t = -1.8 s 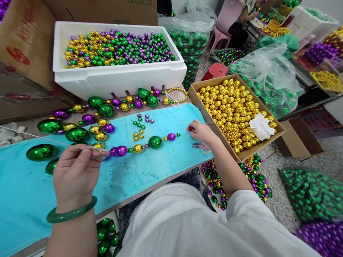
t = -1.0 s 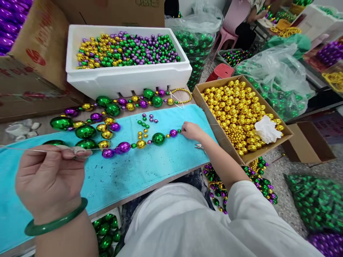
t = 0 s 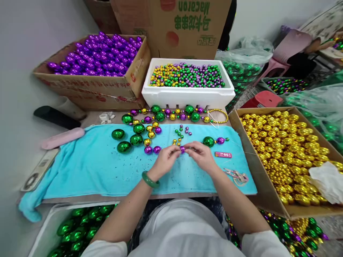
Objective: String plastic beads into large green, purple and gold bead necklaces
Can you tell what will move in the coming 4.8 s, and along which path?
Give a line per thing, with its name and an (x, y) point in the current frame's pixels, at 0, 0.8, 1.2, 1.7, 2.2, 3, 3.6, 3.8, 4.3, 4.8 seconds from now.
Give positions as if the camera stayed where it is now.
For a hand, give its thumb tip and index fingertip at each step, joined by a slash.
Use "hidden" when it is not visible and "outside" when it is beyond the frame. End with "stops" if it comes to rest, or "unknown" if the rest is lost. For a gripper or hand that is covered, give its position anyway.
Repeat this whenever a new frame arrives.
long thin beading needle: (174, 147) (180, 140) (179, 145) (176, 145) (171, 142) (172, 142) (170, 152) (169, 152) (170, 150) (176, 151)
large green bead: (136, 140) (136, 140) (136, 140) (136, 140) (136, 140) (135, 131) (148, 135) (150, 134) (152, 135) (162, 139)
small gold bead: hidden (174, 139) (165, 132) (160, 131) (169, 139) (183, 152) (179, 158) (179, 158) (179, 156) (181, 156)
left hand: (179, 152)/(180, 154) (175, 146)/(177, 143) (165, 132)/(165, 129) (159, 132)/(159, 128) (154, 133)/(153, 128) (138, 131)/(132, 124) (142, 128)/(149, 129) (143, 128)/(149, 129) (152, 133)/(149, 128) (167, 145)/(157, 129)
right hand: (186, 149)/(185, 148) (185, 156)/(185, 157) (191, 157)/(189, 157) (189, 158)/(187, 159) (187, 156)/(186, 156) (185, 155)/(185, 156) (182, 161)/(181, 163) (182, 162)/(181, 164) (182, 160)/(180, 162) (183, 157)/(183, 159)

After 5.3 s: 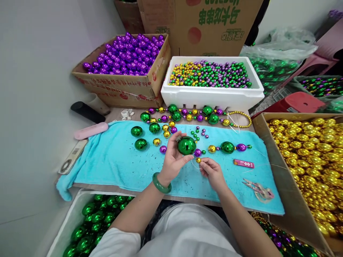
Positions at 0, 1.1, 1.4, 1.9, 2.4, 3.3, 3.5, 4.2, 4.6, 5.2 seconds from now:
long thin beading needle: (195, 156) (195, 155) (197, 144) (190, 145) (189, 150) (177, 140) (175, 129) (175, 147) stops
large green bead: (186, 146) (195, 155) (200, 145) (192, 148) (189, 150) (185, 165) stops
medium gold bead: (156, 142) (156, 142) (156, 142) (156, 142) (156, 142) (156, 142) (158, 141) (154, 130) (151, 131) (156, 135)
small gold bead: (199, 161) (204, 161) (208, 154) (201, 156) (198, 158) hidden hidden hidden hidden hidden
small purple bead: hidden hidden (183, 124) (174, 127) (182, 144) hidden hidden (189, 168) stops
left hand: (193, 156)/(181, 133) (199, 123)/(201, 122) (180, 123)/(184, 122) (170, 126)/(176, 125) (182, 138)/(183, 140) (161, 131)/(162, 131) (162, 143)/(161, 139) (151, 127)/(155, 125) (151, 131)/(152, 124) (158, 139)/(157, 128)
right hand: (200, 161)/(199, 163) (206, 161)/(204, 164) (210, 157)/(208, 159) (204, 158)/(203, 160) (198, 160)/(199, 162) (184, 151)/(183, 152) (185, 152)/(185, 151) (186, 160)/(185, 161) (187, 160)/(186, 162) (189, 159)/(188, 161)

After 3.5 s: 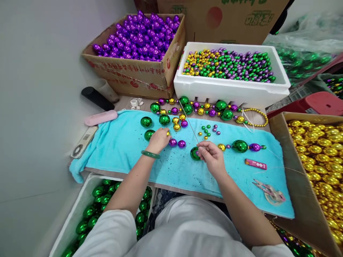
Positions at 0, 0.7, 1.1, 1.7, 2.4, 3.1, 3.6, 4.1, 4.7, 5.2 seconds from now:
long thin beading needle: (189, 123) (187, 142) (187, 142) (189, 143) (195, 146) (190, 148) (197, 145) (200, 136) (197, 137) (199, 134)
medium gold bead: (168, 133) (166, 122) (165, 124) (172, 128) (178, 137) (195, 153) (202, 152) (207, 146) stops
small green bead: hidden hidden hidden hidden hidden hidden hidden (187, 116) (180, 115) (189, 128)
left hand: (172, 137)/(171, 132) (164, 119)/(168, 118) (165, 123)/(165, 116) (174, 133)/(172, 121) (185, 148)/(182, 130) (191, 139)/(197, 132) (205, 129)/(208, 128) (185, 116)/(189, 112) (179, 114)/(181, 115) (187, 125)/(189, 121)
right hand: (199, 148)/(198, 147) (199, 156)/(197, 157) (200, 156)/(197, 158) (202, 156)/(200, 157) (204, 156)/(202, 155) (200, 158)/(199, 160) (207, 158)/(206, 160) (212, 154)/(210, 155) stops

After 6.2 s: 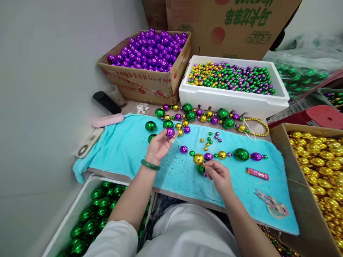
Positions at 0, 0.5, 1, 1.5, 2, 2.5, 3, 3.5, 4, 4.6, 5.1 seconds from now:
long thin beading needle: (188, 151) (187, 150) (188, 149) (189, 147) (194, 148) (194, 152) (191, 156) (198, 141) (192, 143) stops
medium gold bead: (198, 159) (196, 159) (195, 157) (197, 157) (201, 157) (200, 158) (199, 162) (210, 156) (204, 158) stops
medium purple bead: (170, 133) (168, 130) (175, 134) (179, 132) (183, 136) (192, 147) (187, 151) (198, 141) (191, 142) (189, 143) (188, 143)
small green bead: (192, 153) (189, 153) (190, 151) (192, 150) (197, 152) (196, 154) (194, 158) (205, 150) (198, 151) stops
small gold bead: hidden hidden hidden hidden hidden hidden hidden (183, 124) (178, 126) (174, 126) (176, 128)
left hand: (167, 131)/(169, 130) (164, 127)/(166, 128) (176, 134)/(171, 129) (177, 133)/(177, 127) (182, 139)/(179, 127) (183, 142)/(190, 139) (203, 142)/(207, 142) (182, 124)/(182, 119) (178, 128)/(178, 121) (174, 127)/(173, 119) (176, 130)/(175, 119)
right hand: (205, 166)/(204, 169) (202, 166)/(202, 169) (201, 165)/(200, 167) (202, 164)/(201, 165) (205, 162)/(205, 165) (202, 163)/(203, 165) (204, 165)/(204, 169) (214, 162)/(214, 166) (209, 164)/(209, 166) stops

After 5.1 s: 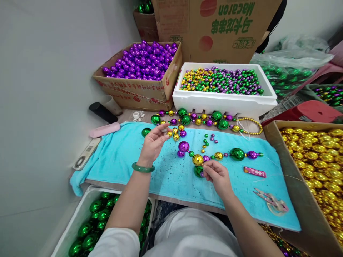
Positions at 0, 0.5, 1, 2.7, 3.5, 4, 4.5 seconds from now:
partly strung bead necklace: (237, 153) (230, 156) (230, 164) (210, 162) (216, 158) (219, 156) (208, 146)
long thin beading needle: (185, 147) (176, 135) (181, 145) (223, 189) hidden hidden hidden
large green bead: (198, 171) (198, 171) (198, 171) (198, 171) (198, 171) (193, 159) (191, 140)
medium gold bead: (198, 160) (188, 161) (190, 174) (198, 175) (181, 149) stops
medium purple bead: (184, 146) (181, 149) (181, 161) (197, 171) (178, 161) stops
medium purple bead: (181, 153) (181, 153) (181, 153) (181, 153) (177, 143) stops
small green bead: (191, 154) (184, 155) hidden hidden hidden hidden hidden
small gold bead: (170, 133) (179, 143) hidden hidden hidden hidden (175, 172)
left hand: (170, 136)/(169, 124) (178, 132)/(179, 133) (178, 131)/(183, 132) (193, 172)/(197, 163) (174, 161)/(177, 148) (203, 177)/(206, 168) (198, 181)/(205, 169)
right hand: (203, 166)/(203, 168) (190, 164)/(190, 158) (179, 156)/(177, 158) (253, 179)/(247, 180) unknown

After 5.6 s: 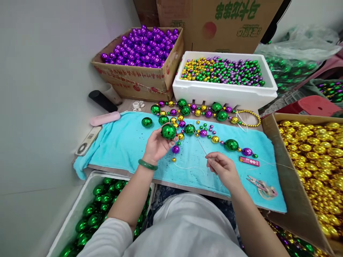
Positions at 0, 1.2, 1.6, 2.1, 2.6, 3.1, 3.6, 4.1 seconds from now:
partly strung bead necklace: (209, 136) (211, 136) (212, 137) (215, 136) (223, 137) (217, 135) (215, 134) (213, 134)
long thin beading needle: (203, 148) (195, 150) (198, 152) (206, 152) (221, 147) (221, 136) (210, 136) (207, 136)
large green bead: (169, 132) (179, 132) (187, 135) (208, 147) (225, 150) (227, 147) (219, 146) (215, 146)
small purple bead: hidden hidden hidden hidden hidden (214, 118) (201, 117) (197, 119)
left hand: (163, 129)/(170, 125) (185, 136)/(172, 124) (188, 136)/(178, 123) (209, 151)/(203, 132) (222, 134)/(220, 133) (215, 115)/(216, 116) (200, 115)/(202, 114) (197, 119)/(197, 115)
right hand: (209, 158)/(207, 158) (205, 164)/(202, 164) (206, 161)/(203, 162) (209, 158)/(208, 160) (230, 155)/(228, 159) (234, 154)/(232, 157) (226, 154)/(223, 157) (222, 154)/(220, 157)

